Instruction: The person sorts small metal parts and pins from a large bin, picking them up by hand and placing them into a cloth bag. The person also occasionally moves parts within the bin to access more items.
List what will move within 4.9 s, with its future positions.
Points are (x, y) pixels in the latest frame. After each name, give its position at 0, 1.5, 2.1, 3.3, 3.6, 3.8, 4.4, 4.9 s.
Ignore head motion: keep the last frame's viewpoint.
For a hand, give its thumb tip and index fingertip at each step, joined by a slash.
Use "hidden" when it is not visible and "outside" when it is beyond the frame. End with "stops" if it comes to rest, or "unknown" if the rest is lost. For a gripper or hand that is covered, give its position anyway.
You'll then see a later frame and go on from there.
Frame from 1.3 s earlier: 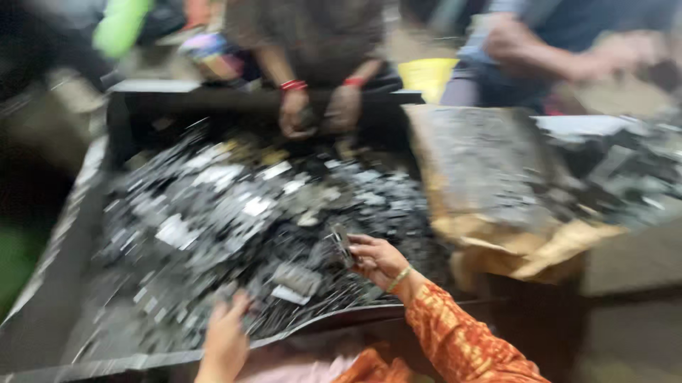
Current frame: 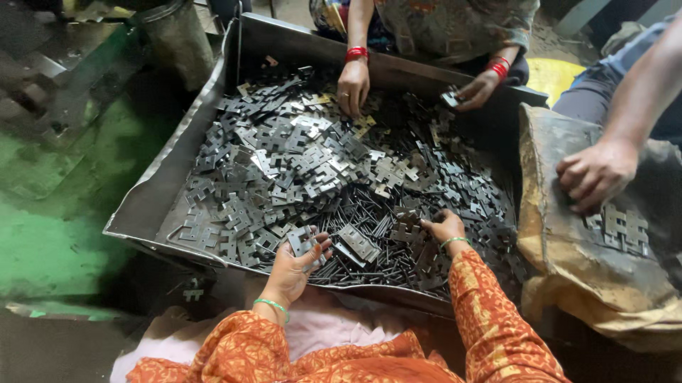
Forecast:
small stack of notched hinge plates: (303, 242) (306, 238) (326, 244) (295, 243) (304, 240) stops
left hand: (318, 244)/(315, 230) (326, 243)/(318, 228) (346, 247)/(346, 238) (314, 245)/(307, 229) (322, 241)/(314, 227) (322, 239)/(315, 225) (325, 242)/(318, 229) (325, 243)/(318, 230)
right hand: (415, 217)/(433, 210) (370, 213)/(368, 199) (350, 264)/(346, 250) (420, 273)/(424, 228) (430, 250)/(430, 241) (435, 237)/(434, 223) (425, 236)/(430, 221) (455, 235)/(448, 208)

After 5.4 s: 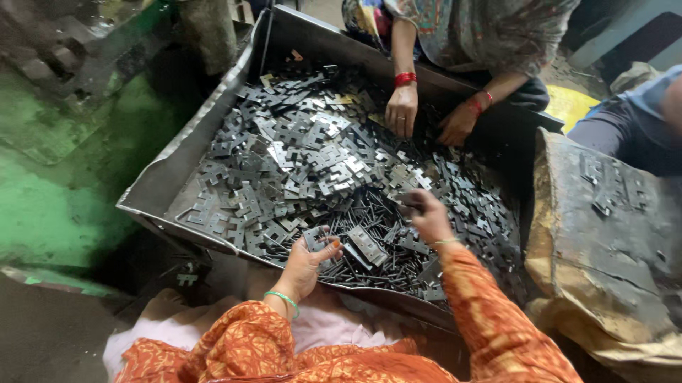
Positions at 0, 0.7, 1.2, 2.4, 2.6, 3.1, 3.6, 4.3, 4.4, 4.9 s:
small stack of notched hinge plates: (317, 239) (320, 240) (337, 252) (314, 240) (325, 238) (326, 241) (312, 238) (351, 246) hidden hidden
dark notched hinge plate: (408, 206) (373, 220) (369, 249) hidden hidden hidden hidden hidden hidden hidden
dark notched hinge plate: hidden hidden hidden hidden (436, 246) (407, 225) (377, 203) (452, 238) (522, 212) hidden
left hand: (335, 242)/(329, 228) (337, 240)/(334, 229) (349, 254)/(351, 248) (324, 239)/(328, 228) (327, 241)/(333, 231) (330, 241)/(335, 234) (317, 224)/(326, 224) (354, 243)/(359, 237) (343, 237)/(337, 223) (332, 256)/(324, 237)
right hand: (405, 205)/(402, 188) (370, 231)/(367, 218) (376, 262)/(369, 251) (436, 272)/(426, 264) (430, 248)/(422, 236) (359, 216)/(344, 210) (368, 208)/(364, 195) (462, 240)/(456, 236) (527, 231)/(523, 227) (567, 241)/(568, 245)

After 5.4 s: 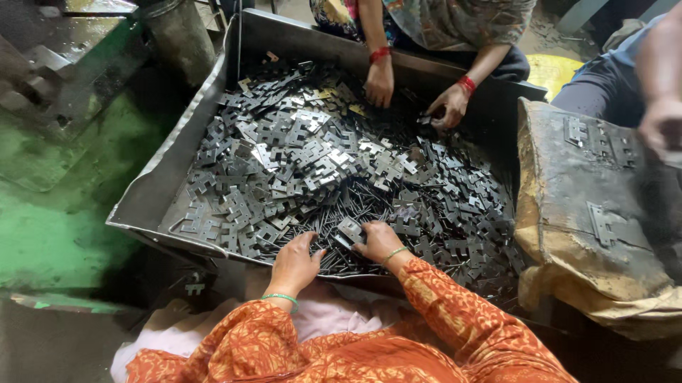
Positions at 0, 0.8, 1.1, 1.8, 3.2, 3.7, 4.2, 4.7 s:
stack of shiny hinge plates: (351, 231) (336, 250) (308, 244) (294, 234) (299, 234) (299, 232) (314, 237) (300, 250)
dark notched hinge plate: hidden hidden hidden hidden hidden (368, 179) (342, 230) (622, 195)
left hand: (323, 250)/(315, 235) (339, 237)/(349, 237) (312, 229)/(318, 226) (306, 235)/(296, 213) (312, 233)/(311, 224) (315, 230)/(310, 220) (333, 233)/(330, 226) (296, 231)/(300, 225)
right hand: (348, 241)/(359, 224) (339, 271)/(346, 243) (398, 229)/(391, 217) (411, 228)/(393, 214) (359, 181)/(358, 175) (362, 178)/(363, 170) (352, 237)/(347, 219) (617, 201)/(619, 199)

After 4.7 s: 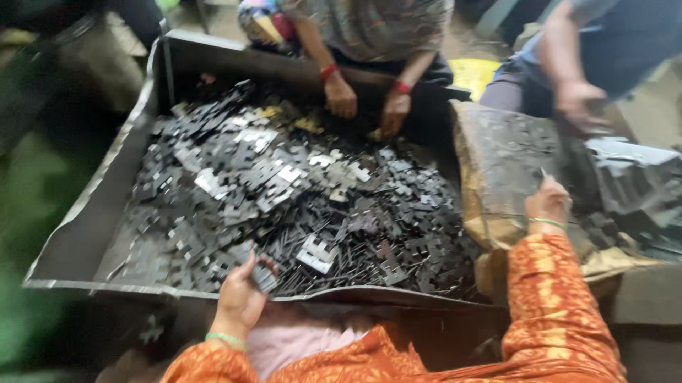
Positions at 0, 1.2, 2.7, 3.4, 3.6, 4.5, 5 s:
stack of shiny hinge plates: (259, 273) (257, 257) (274, 251) (257, 270) (269, 268) (262, 263) (262, 261)
dark notched hinge plate: hidden (362, 215) (297, 230) (510, 177) (515, 190) hidden hidden
dark notched hinge plate: hidden hidden hidden hidden hidden (367, 179) (335, 198)
left hand: (252, 255)/(256, 248) (270, 253)/(261, 240) (288, 245)/(286, 237) (249, 255)/(254, 244) (260, 256)/(264, 248) (272, 252)/(269, 246) (276, 252)/(272, 244)
right hand: (540, 184)/(542, 181) (363, 226)/(364, 202) (299, 240)/(298, 232) (511, 190)/(510, 175) (512, 199)/(523, 179) (360, 184)/(363, 166) (332, 212)/(330, 209)

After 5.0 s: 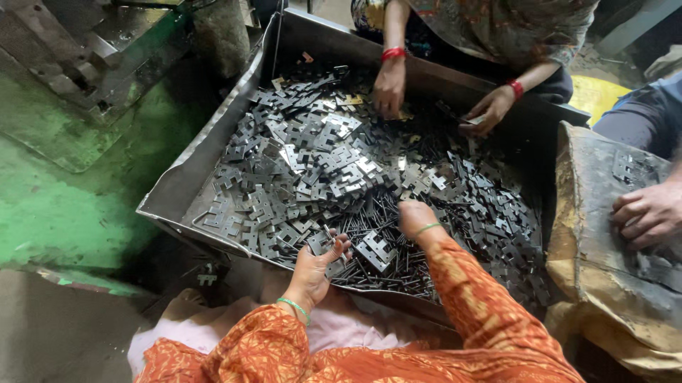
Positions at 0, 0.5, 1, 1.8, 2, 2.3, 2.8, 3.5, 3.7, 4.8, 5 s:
stack of shiny hinge plates: (323, 246) (348, 250) (324, 256) (325, 248) (326, 248) (326, 246) (334, 247) (348, 263) (331, 253) (322, 243) (322, 243)
dark notched hinge plate: (406, 202) (373, 248) (511, 219) hidden hidden hidden hidden hidden hidden hidden hidden
dark notched hinge plate: hidden hidden hidden hidden (428, 217) (393, 197) (395, 198) (374, 246) (468, 218) hidden hidden
left hand: (337, 241)/(334, 232) (369, 252)/(364, 247) (331, 239)/(336, 233) (341, 249)/(339, 237) (342, 247)/(340, 238) (343, 244)/(339, 234) (352, 244)/(352, 236) (360, 252)/(364, 247) (342, 245)/(345, 234) (338, 243)/(334, 233) (338, 243)/(335, 233)
right hand: (399, 215)/(398, 212) (372, 265)/(369, 251) (502, 237)/(498, 232) (414, 241)/(404, 226) (426, 204)/(423, 189) (397, 206)/(382, 186) (383, 197)/(386, 189) (383, 252)/(381, 237) (476, 231)/(476, 223) (430, 230)/(435, 211) (435, 234)/(445, 212)

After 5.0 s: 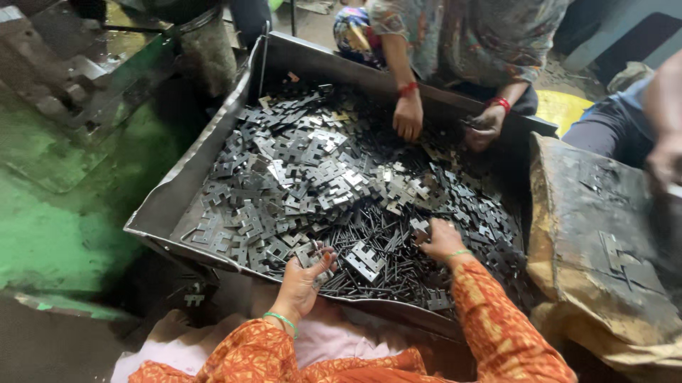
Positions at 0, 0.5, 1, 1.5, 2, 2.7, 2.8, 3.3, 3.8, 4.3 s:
stack of shiny hinge plates: (310, 255) (310, 256) (308, 255) (330, 261) (314, 262) (308, 254) stops
dark notched hinge plate: (421, 229) (389, 218) (394, 215) (359, 262) (613, 243) hidden hidden hidden hidden hidden
dark notched hinge plate: hidden hidden hidden hidden hidden (417, 225) (418, 226) (432, 202) hidden hidden
left hand: (326, 254)/(323, 245) (327, 255)/(326, 247) (325, 250)/(322, 242) (347, 258)/(348, 255) (317, 249)/(320, 242) (328, 253)/(320, 243) stops
right hand: (421, 243)/(430, 222) (391, 223)/(374, 214) (398, 224)/(390, 216) (364, 271)/(359, 256) (613, 248)/(611, 234) (414, 221)/(418, 214) (415, 221)/(419, 212) (424, 209)/(426, 199) (373, 237)/(354, 234) (375, 231)/(366, 226)

